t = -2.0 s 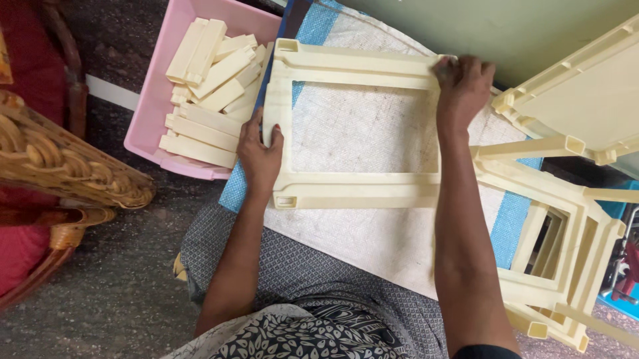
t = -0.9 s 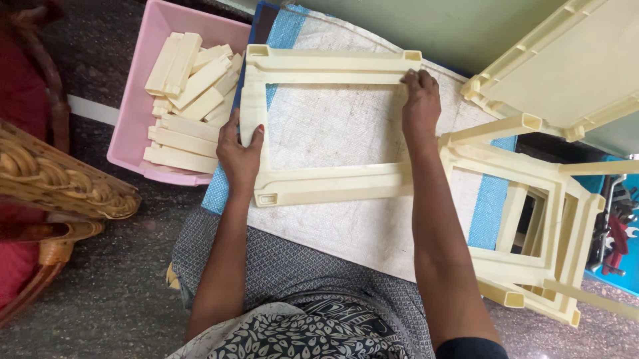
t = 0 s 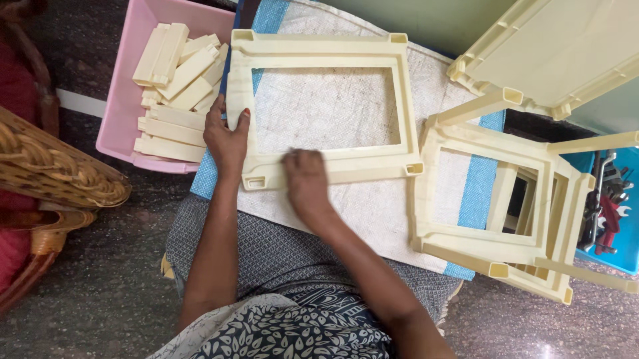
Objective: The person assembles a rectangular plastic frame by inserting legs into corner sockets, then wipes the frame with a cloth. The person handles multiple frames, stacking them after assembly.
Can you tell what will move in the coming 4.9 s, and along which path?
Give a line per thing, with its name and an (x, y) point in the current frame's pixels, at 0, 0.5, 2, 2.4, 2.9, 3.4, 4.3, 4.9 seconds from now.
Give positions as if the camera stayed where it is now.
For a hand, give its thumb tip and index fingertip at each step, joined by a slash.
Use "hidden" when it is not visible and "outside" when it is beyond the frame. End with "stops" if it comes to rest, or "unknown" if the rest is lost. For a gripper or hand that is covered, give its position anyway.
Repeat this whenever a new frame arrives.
cream rectangular plastic frame without legs: (323, 110) (325, 109) (318, 100) (317, 95) (313, 92) (313, 92) (316, 101) (314, 101)
small patterned wiping cloth: (292, 157) (384, 149) (304, 160) (230, 125) (214, 59) (292, 21) (380, 55) (389, 135)
left hand: (247, 113)/(221, 97) (247, 113)/(223, 97) (203, 106)/(217, 96) (188, 112)/(215, 97) (228, 109)/(213, 91) stops
right hand: (301, 167)/(291, 157) (384, 164)/(372, 145) (311, 173)/(296, 169) (231, 135)/(221, 134) (226, 80)/(209, 64) (302, 30)/(290, 23) (375, 52)/(383, 56) (392, 137)/(391, 134)

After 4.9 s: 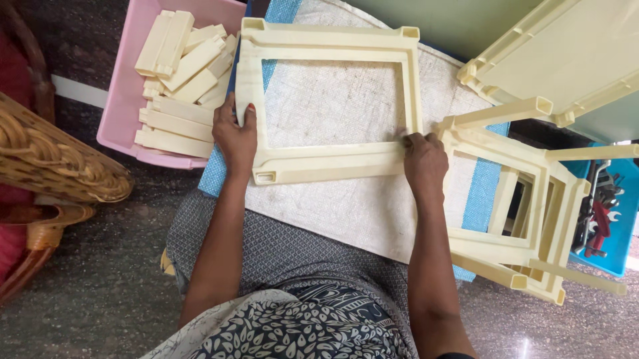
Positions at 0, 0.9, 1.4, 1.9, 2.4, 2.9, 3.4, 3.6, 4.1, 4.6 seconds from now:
cream rectangular plastic frame without legs: (332, 103) (335, 105) (333, 104) (328, 94) (346, 101) (349, 107) stops
small patterned wiping cloth: (405, 139) (403, 147) (419, 143) (420, 114) (431, 117) (398, 56) (326, 29) (328, 32) (324, 41) (425, 78)
left hand: (250, 107)/(232, 95) (252, 108)/(235, 95) (252, 109)/(236, 96) (241, 102)/(229, 81) (258, 90)/(257, 73) (276, 94)/(263, 76) (278, 93)/(262, 72) (277, 93)/(262, 73) (274, 95)/(259, 76) (274, 95)/(259, 78)
right hand: (408, 141)/(407, 138) (416, 151)/(413, 145) (425, 154)/(422, 147) (426, 120)/(423, 116) (445, 117)/(446, 113) (401, 65)/(397, 52) (346, 61)/(330, 25) (347, 67)/(332, 28) (344, 59)/(325, 44) (423, 96)/(421, 91)

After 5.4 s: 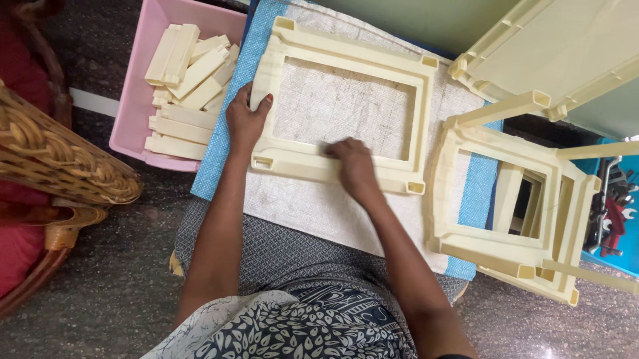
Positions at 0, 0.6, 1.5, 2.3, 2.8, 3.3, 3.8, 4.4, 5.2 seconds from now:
cream rectangular plastic frame without legs: (343, 109) (343, 107) (405, 33) (341, 138) stops
small patterned wiping cloth: (330, 151) (258, 79) (543, 77) (404, 91) (377, 78) (345, 70) (297, 65) (326, 87) (396, 173)
left hand: (269, 99)/(255, 84) (252, 90)/(249, 80) (226, 39)/(240, 6) (276, 113)/(260, 85) stops
right hand: (339, 153)/(329, 153) (273, 82)/(268, 75) (546, 88)/(541, 69) (405, 96)/(403, 92) (383, 82)/(377, 78) (350, 72)/(346, 63) (310, 79)/(299, 61) (333, 97)/(322, 85) (409, 181)/(403, 174)

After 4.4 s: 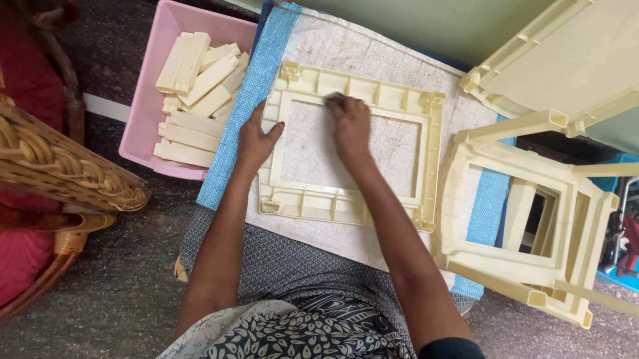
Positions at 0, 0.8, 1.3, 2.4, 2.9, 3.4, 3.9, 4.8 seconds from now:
cream rectangular plastic frame without legs: (350, 150) (349, 151) (347, 154) (352, 151) (353, 152) (353, 150) (435, 85) (334, 132)
small patterned wiping cloth: (333, 102) (404, 190) (331, 186) (322, 200) (365, 211) (366, 209) (377, 191) (397, 161)
left hand: (283, 126)/(266, 98) (282, 126)/(266, 103) (280, 124)/(264, 104) (275, 116)/(268, 107) (271, 116)/(268, 110) (244, 107)/(261, 103) (249, 108)/(262, 106) (275, 135)/(271, 111)
right hand: (340, 112)/(329, 100) (416, 199)/(410, 192) (342, 197)/(325, 192) (329, 221)/(315, 207) (361, 243)/(360, 219) (365, 217)/(365, 216) (518, 192)/(514, 174) (388, 187)/(389, 163)

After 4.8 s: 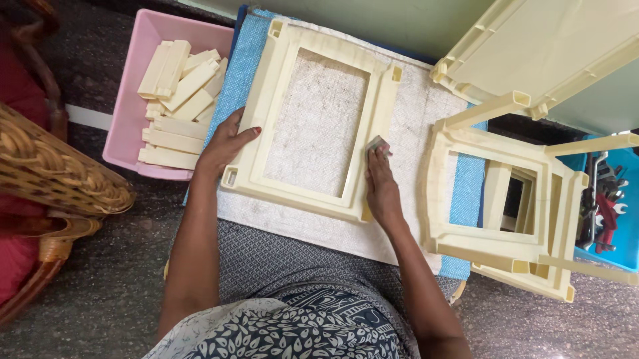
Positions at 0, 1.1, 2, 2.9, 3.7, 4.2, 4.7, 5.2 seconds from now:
small patterned wiping cloth: (378, 147) hidden (278, 86) (381, 71) (378, 158) (392, 223) (411, 191) (388, 151)
left hand: (259, 129)/(254, 107) (258, 131)/(255, 111) (259, 132)/(255, 110) (264, 132)/(260, 112) (262, 129)/(258, 113) (251, 130)/(245, 110) (270, 136)/(262, 121) (273, 142)/(265, 118)
right hand: (372, 173)/(372, 149) (353, 207)/(338, 201) (287, 99)/(284, 82) (384, 84)/(377, 78) (385, 167)/(378, 158) (392, 240)/(395, 223) (420, 203)/(419, 195) (390, 174)/(390, 151)

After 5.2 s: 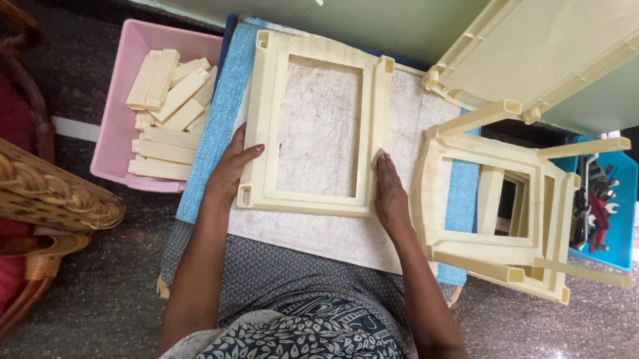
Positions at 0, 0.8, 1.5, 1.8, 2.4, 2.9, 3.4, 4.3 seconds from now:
small patterned wiping cloth: (380, 156) (362, 178) (345, 198) (264, 187) (253, 83) (287, 31) (365, 57) (344, 202)
left hand: (264, 148)/(256, 123) (263, 148)/(258, 122) (256, 144)/(253, 121) (248, 139)/(251, 122) (226, 124)/(252, 115) (259, 140)/(252, 118) (260, 143)/(255, 121) (256, 145)/(251, 124)
right hand: (382, 178)/(382, 155) (354, 107)/(374, 86) (348, 209)/(334, 200) (281, 196)/(271, 181) (260, 109)/(251, 85) (288, 42)/(285, 36) (366, 73)/(366, 56) (346, 209)/(342, 205)

